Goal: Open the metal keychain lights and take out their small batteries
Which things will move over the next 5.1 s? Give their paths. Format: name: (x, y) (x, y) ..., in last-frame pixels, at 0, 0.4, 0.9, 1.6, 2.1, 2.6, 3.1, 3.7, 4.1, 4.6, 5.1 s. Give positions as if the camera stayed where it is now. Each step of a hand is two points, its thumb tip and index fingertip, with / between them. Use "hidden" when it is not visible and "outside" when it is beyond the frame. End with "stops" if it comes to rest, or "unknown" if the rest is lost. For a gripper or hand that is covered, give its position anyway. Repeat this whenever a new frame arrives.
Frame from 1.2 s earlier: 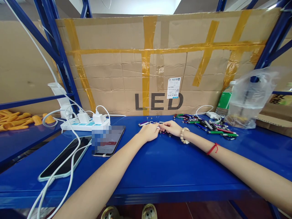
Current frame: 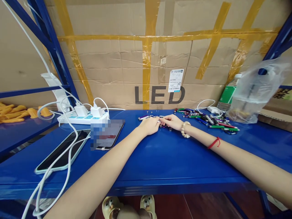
left hand: (160, 122)/(159, 122) (160, 122)/(159, 122) (160, 120)/(160, 121) (160, 119)/(160, 122) (162, 122)/(160, 123) (162, 118)/(160, 120) (162, 118)/(162, 120) (161, 118)/(164, 118) (161, 117)/(163, 118) (162, 117)/(164, 120) (161, 119)/(162, 120)
right hand: (158, 119)/(161, 125) (159, 119)/(161, 125) (159, 117)/(159, 123) (160, 118)/(158, 118) (161, 120)/(161, 122) (161, 115)/(162, 120) (162, 115)/(163, 120) (162, 116)/(164, 122) (163, 116)/(159, 114) (162, 116)/(161, 116) (161, 117)/(162, 119)

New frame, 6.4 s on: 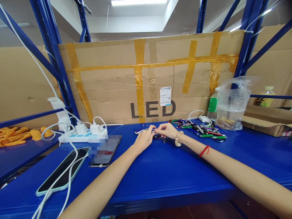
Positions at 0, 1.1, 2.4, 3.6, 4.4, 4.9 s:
right hand: (154, 130)/(158, 133) (157, 129)/(157, 131) (154, 128)/(157, 129) (154, 127)/(157, 130) (156, 125)/(158, 127) (157, 138)/(158, 137)

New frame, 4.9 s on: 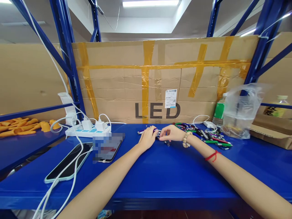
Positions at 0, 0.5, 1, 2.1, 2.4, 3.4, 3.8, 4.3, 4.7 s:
purple metal keychain light: (155, 130) (155, 131) (156, 132) (156, 131) (153, 132) (155, 137) (155, 136) (158, 134) (156, 131)
left hand: (157, 130)/(158, 131) (157, 131)/(156, 132) (158, 133)/(156, 134) (156, 132)/(156, 132) (154, 132)/(155, 135) (155, 138)/(154, 141) (154, 137)/(154, 140) (160, 135)/(161, 135) (158, 132)/(159, 131)
right hand: (160, 139)/(161, 138) (159, 142)/(158, 140) (157, 142)/(158, 141) (157, 133)/(158, 135) (160, 125)/(158, 125) (156, 138)/(160, 142) (155, 134)/(161, 143) (159, 131)/(162, 138) (159, 130)/(157, 129)

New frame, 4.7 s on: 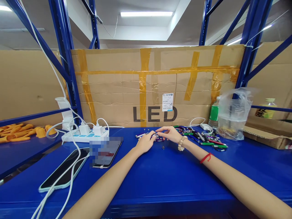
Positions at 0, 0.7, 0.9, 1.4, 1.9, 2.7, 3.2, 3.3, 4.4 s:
right hand: (157, 134)/(155, 132) (160, 138)/(160, 137) (159, 139)/(160, 138) (158, 137)/(160, 137) (156, 135)/(158, 137) (156, 135)/(157, 136) (157, 135)/(159, 138) (156, 135)/(159, 138) (156, 137)/(158, 140)

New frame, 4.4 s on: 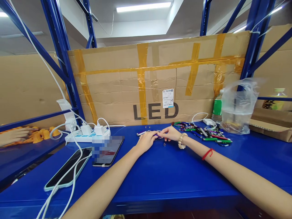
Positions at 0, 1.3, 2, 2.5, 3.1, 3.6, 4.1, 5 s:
purple metal keychain light: (157, 134) (151, 131) (149, 129) (149, 130) (150, 131) (152, 130) (154, 129) (154, 126)
red metal keychain light: hidden hidden hidden (158, 136) (159, 137) (158, 136) (160, 129) hidden
left hand: (157, 136)/(161, 134) (154, 130)/(154, 130) (153, 128)/(151, 133) (154, 132)/(152, 133) (153, 132)/(153, 133) (154, 132)/(154, 133) (154, 128)/(154, 134) (155, 130)/(157, 131)
right hand: (156, 135)/(159, 137) (160, 128)/(162, 131) (159, 137)/(161, 137) (155, 137)/(156, 136) (155, 138)/(154, 139) (154, 137)/(157, 141) (158, 129)/(158, 132) (156, 127)/(154, 128)

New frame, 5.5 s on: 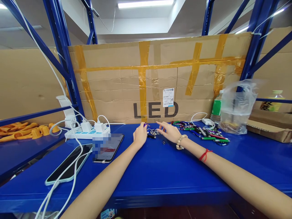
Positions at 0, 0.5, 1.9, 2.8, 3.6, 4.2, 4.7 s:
red metal keychain light: hidden (159, 132) (161, 133) (159, 133) (159, 134) (152, 128) (153, 124)
left hand: (146, 125)/(147, 125) (135, 133)/(136, 128) (135, 130)/(136, 130) (146, 128)/(147, 128) (146, 127)/(145, 127) (134, 127)/(136, 127) (134, 127)/(137, 123)
right hand: (158, 129)/(156, 124) (156, 133)/(155, 133) (159, 134)/(156, 134) (156, 135)/(154, 134) (157, 135)/(155, 135) (150, 128)/(147, 129) (141, 128)/(140, 128)

